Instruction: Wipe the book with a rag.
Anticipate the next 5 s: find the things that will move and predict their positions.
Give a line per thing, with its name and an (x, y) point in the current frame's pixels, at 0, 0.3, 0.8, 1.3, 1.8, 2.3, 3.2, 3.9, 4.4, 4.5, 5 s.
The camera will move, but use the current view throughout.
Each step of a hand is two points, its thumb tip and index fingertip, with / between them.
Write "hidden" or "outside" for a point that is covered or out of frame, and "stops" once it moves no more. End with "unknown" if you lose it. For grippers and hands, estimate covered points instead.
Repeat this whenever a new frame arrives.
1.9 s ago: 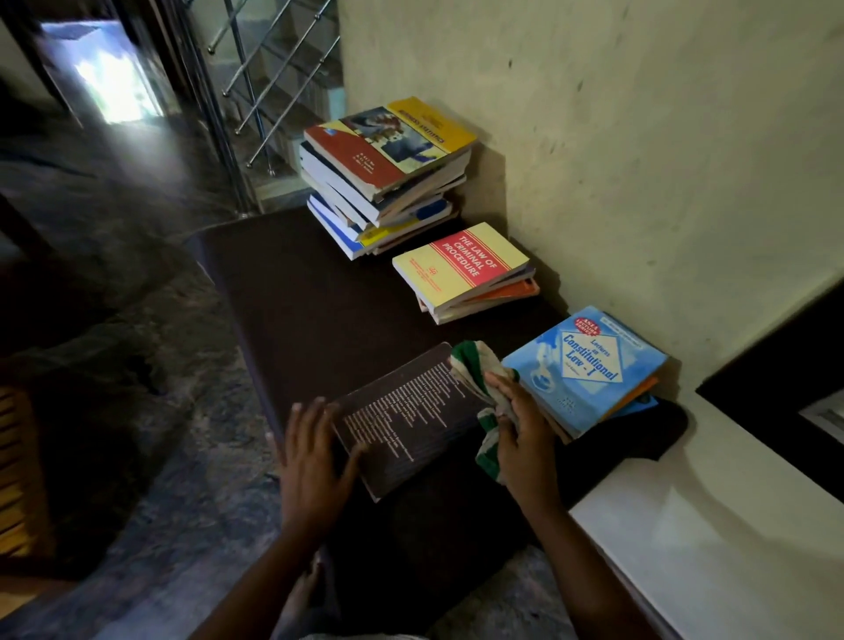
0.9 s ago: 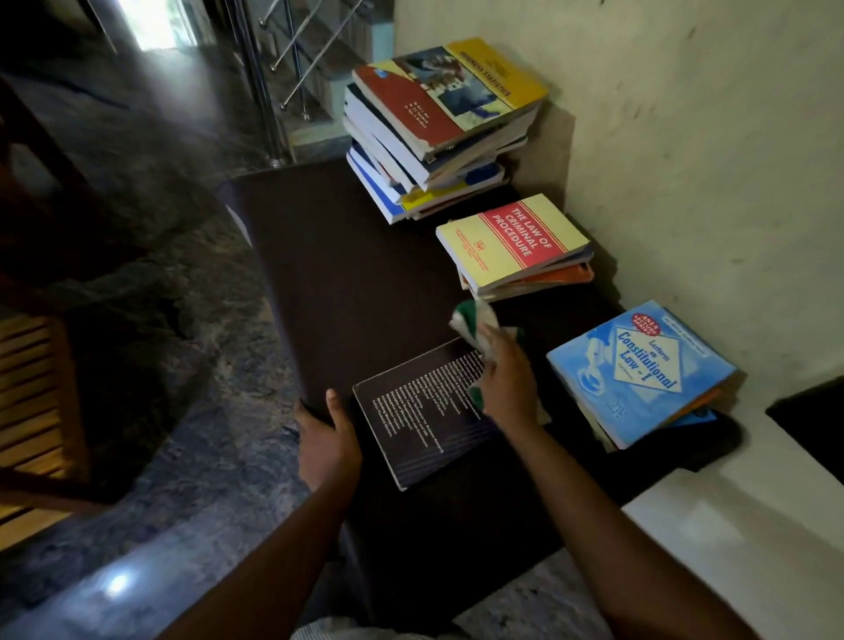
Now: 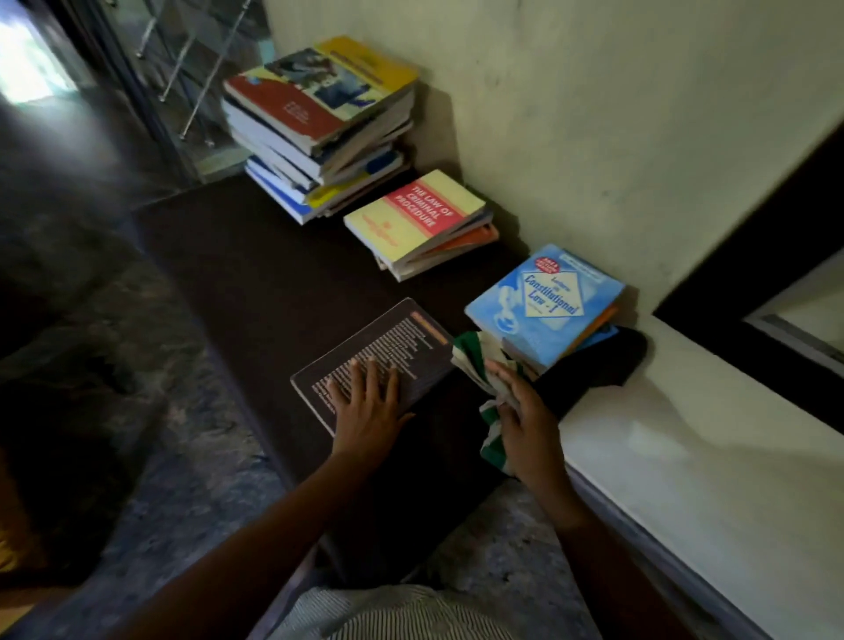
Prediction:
green and white striped rag: (485, 376) (516, 354) (653, 271) (629, 283) (501, 240) (455, 264) (387, 343) (396, 307) (319, 372) (338, 373) (414, 341)
black paperback book: (376, 367) (374, 344) (551, 281) (546, 307) (561, 301) stops
yellow and red Criminal Procedure book: (414, 215) (414, 215) (414, 215) (414, 215) (413, 211) (376, 244) (318, 324) (318, 324) (318, 324) (334, 332) (320, 270)
left hand: (411, 429)/(385, 388) (391, 352)/(379, 341) (518, 248)/(532, 248) (514, 279)/(517, 260) (402, 275)/(396, 215) (360, 317)/(388, 283) (286, 321)/(316, 297) (292, 317)/(316, 303) (329, 339)/(328, 315) (338, 354)/(331, 324) (335, 333)/(357, 301)
right hand: (501, 404)/(481, 361) (527, 382)/(520, 342) (671, 309)/(665, 254) (639, 319)/(633, 272) (509, 271)/(508, 226) (457, 294)/(460, 253) (365, 368)/(392, 328) (371, 325)/(379, 291) (328, 395)/(341, 360) (354, 393)/(362, 360) (422, 376)/(440, 332)

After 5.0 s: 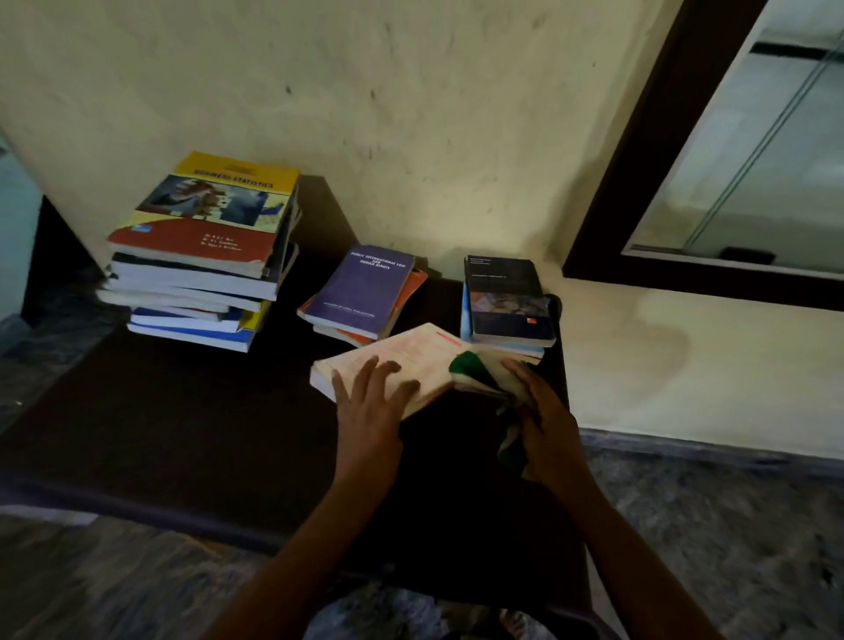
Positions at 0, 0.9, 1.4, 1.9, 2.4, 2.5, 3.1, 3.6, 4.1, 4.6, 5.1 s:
green and white striped rag: (491, 380) (442, 381) (382, 382) (345, 454) (469, 411) (474, 412) (531, 358) (586, 270) (512, 271) (478, 301) (444, 355)
yellow and red Criminal Procedure book: (396, 368) (392, 424) (392, 424) (392, 424) (392, 422) (392, 421) (426, 364) (515, 289) (503, 298) stops
purple International Law book: (360, 290) (360, 290) (360, 290) (360, 290) (360, 290) (360, 290) (360, 290) (360, 290) (366, 284) (392, 354) (399, 401)
left hand: (411, 420)/(412, 380) (305, 449)/(286, 421) (304, 451)/(284, 423) (291, 453)/(285, 428) (440, 454)/(415, 408) (437, 459)/(418, 408) (411, 327)/(421, 321) (492, 264)/(501, 273) (409, 311)/(379, 277) (413, 415)/(403, 364) (302, 430)/(281, 401)
right hand: (518, 401)/(508, 360) (424, 408)/(418, 369) (399, 394)/(388, 367) (340, 495)/(318, 464) (488, 432)/(487, 392) (494, 435)/(492, 393) (558, 384)/(555, 340) (607, 289)/(606, 258) (528, 294)/(523, 253) (500, 317)/(494, 285) (457, 367)/(455, 337)

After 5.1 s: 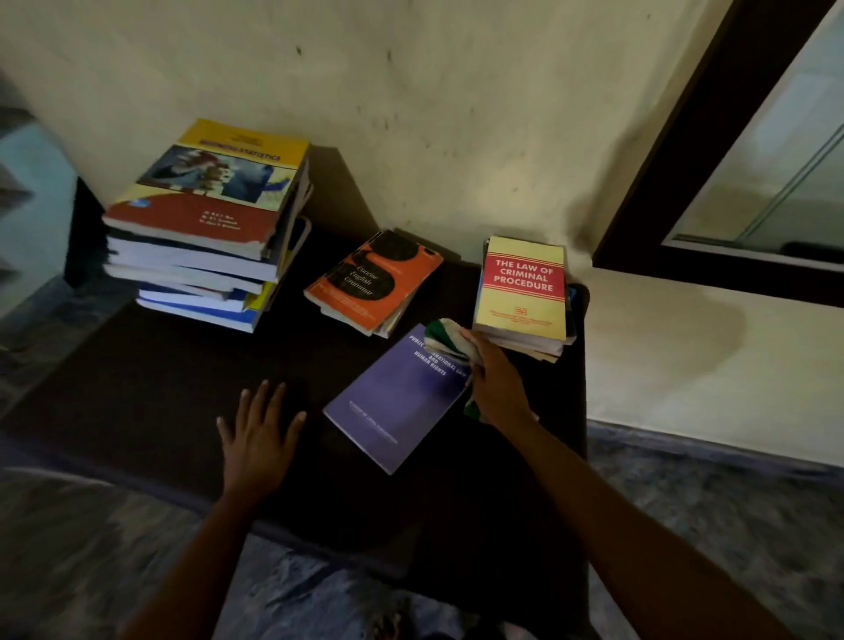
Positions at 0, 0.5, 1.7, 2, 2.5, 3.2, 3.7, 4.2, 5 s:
green and white striped rag: (451, 348) (393, 427) (377, 409) (456, 380) (507, 347) (446, 367) (353, 466) (467, 416) (512, 449)
purple International Law book: (401, 396) (401, 396) (401, 396) (399, 400) (401, 370) (400, 430) (400, 430) (400, 430) (410, 422)
left hand: (301, 417)/(282, 386) (298, 425)/(278, 393) (310, 394)/(295, 377) (382, 414)/(347, 390) (415, 412)/(413, 366) (305, 441)/(290, 400) (291, 437)/(289, 404) (292, 436)/(288, 402) (436, 483)/(415, 449)
right hand: (465, 362)/(465, 330) (383, 465)/(373, 422) (401, 424)/(393, 390) (477, 406)/(475, 365) (520, 373)/(531, 329) (436, 384)/(437, 342) (338, 504)/(322, 471) (445, 442)/(435, 394) (534, 484)/(527, 433)

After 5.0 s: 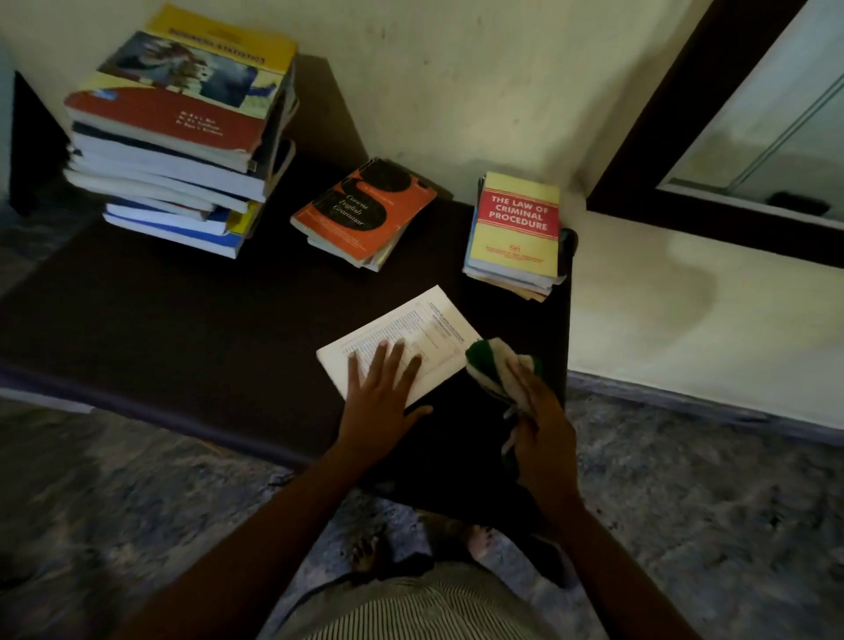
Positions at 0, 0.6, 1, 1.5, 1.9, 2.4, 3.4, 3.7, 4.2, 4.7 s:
green and white striped rag: (501, 376) (551, 309) (619, 216) (530, 212) (508, 219) (470, 253) (422, 279) (367, 331) (416, 301) (372, 414)
purple International Law book: (401, 352) (455, 296) (541, 190) (514, 223) stops
orange and black English Grammar book: (364, 210) (364, 210) (364, 210) (369, 208) (369, 215) (375, 291) (391, 361) stops
left hand: (425, 409)/(404, 380) (428, 264)/(439, 259) (506, 184)/(513, 192) (400, 230)/(372, 197) (385, 263)/(371, 218) (389, 355)/(380, 321) (285, 368)/(259, 339) (283, 371)/(260, 342) (282, 369)/(258, 337) (285, 355)/(256, 330)
right hand: (520, 409)/(518, 361) (579, 338)/(588, 288) (639, 245)/(644, 202) (549, 243)/(551, 199) (526, 248)/(529, 199) (491, 279)/(485, 238) (432, 303)/(430, 259) (359, 344)/(357, 303) (428, 314)/(431, 283) (365, 445)/(341, 403)

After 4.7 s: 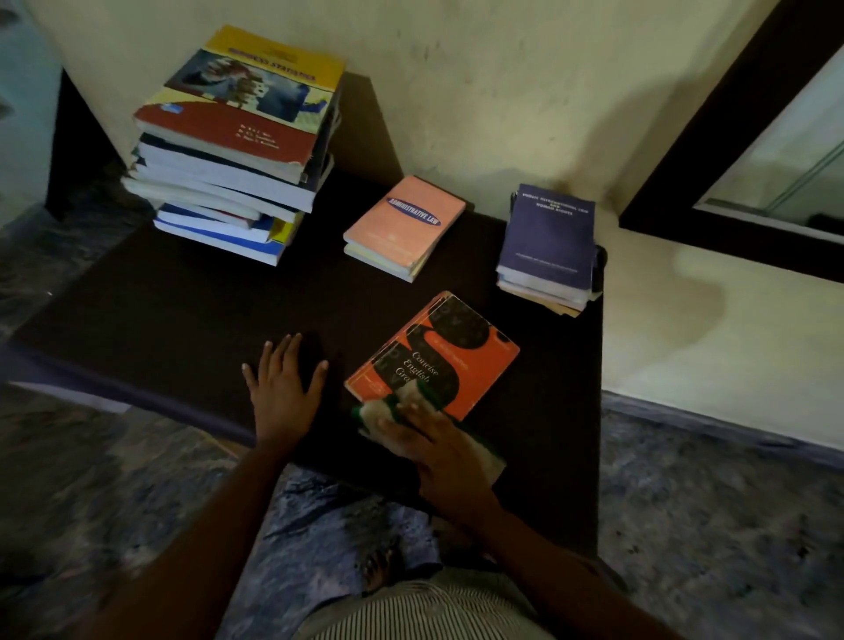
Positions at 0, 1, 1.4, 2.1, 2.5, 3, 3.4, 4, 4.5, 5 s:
green and white striped rag: (411, 424) (547, 326) (529, 332) (402, 333) (421, 318) (389, 406) (508, 379) (549, 362) (628, 289) (669, 194)
orange and black English Grammar book: (433, 369) (440, 282) (436, 367) (428, 365) (428, 365) (428, 365) (429, 364) (422, 338) (526, 313) (557, 243)
left hand: (323, 362)/(296, 336) (419, 324)/(431, 287) (405, 378)/(393, 339) (329, 363)/(313, 341) (329, 362)/(316, 341) (323, 364)/(316, 341) (464, 400)/(437, 349) (447, 372)/(487, 338) (536, 278)/(544, 226) (549, 208)/(524, 211)
right hand: (403, 454)/(382, 411) (561, 360)/(567, 308) (538, 360)/(545, 313) (372, 360)/(370, 321) (424, 335)/(412, 321) (373, 444)/(355, 402) (530, 410)/(520, 365) (569, 395)/(567, 349) (654, 324)/(668, 273) (692, 228)/(692, 181)

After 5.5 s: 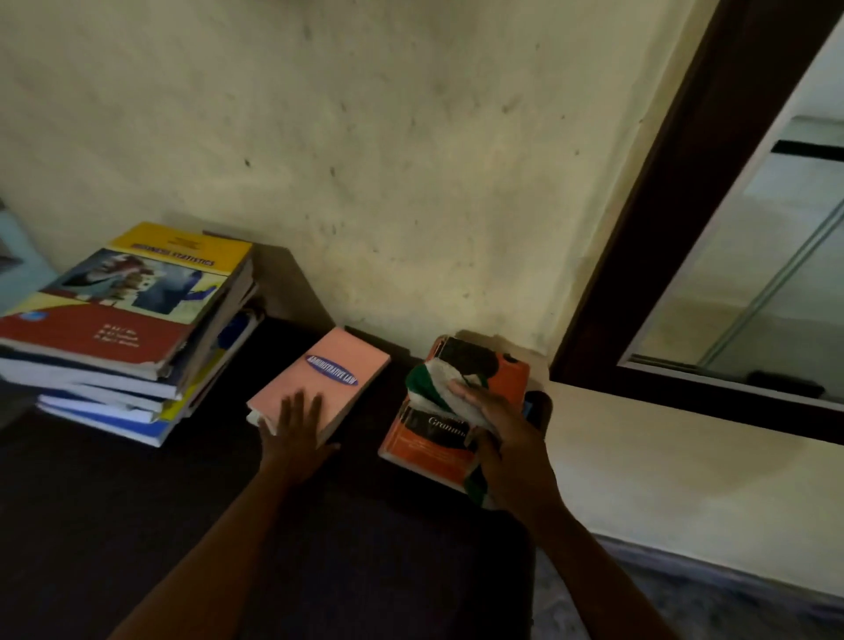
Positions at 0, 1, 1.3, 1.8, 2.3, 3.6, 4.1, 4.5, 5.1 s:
green and white striped rag: (446, 397) (340, 490) (342, 483) (237, 609) (385, 564) (361, 569) (352, 566) (295, 493) outside
pink Administrative Law book: (319, 384) (299, 591) (299, 591) (299, 591) (299, 591) (241, 612) (256, 587) stops
left hand: (335, 437)/(313, 388) (200, 628)/(208, 561) (173, 616)/(181, 547) (181, 616)/(185, 556) (178, 609)/(179, 542) (211, 639)/(221, 595) outside (171, 598)/(177, 560) (165, 597)/(176, 555)
right hand: (473, 426)/(458, 380) (358, 509)/(351, 461) (352, 506)/(353, 456) outside/(194, 604) (362, 626)/(360, 539) (390, 611)/(377, 546) (376, 605)/(363, 541) (320, 516)/(303, 464) outside

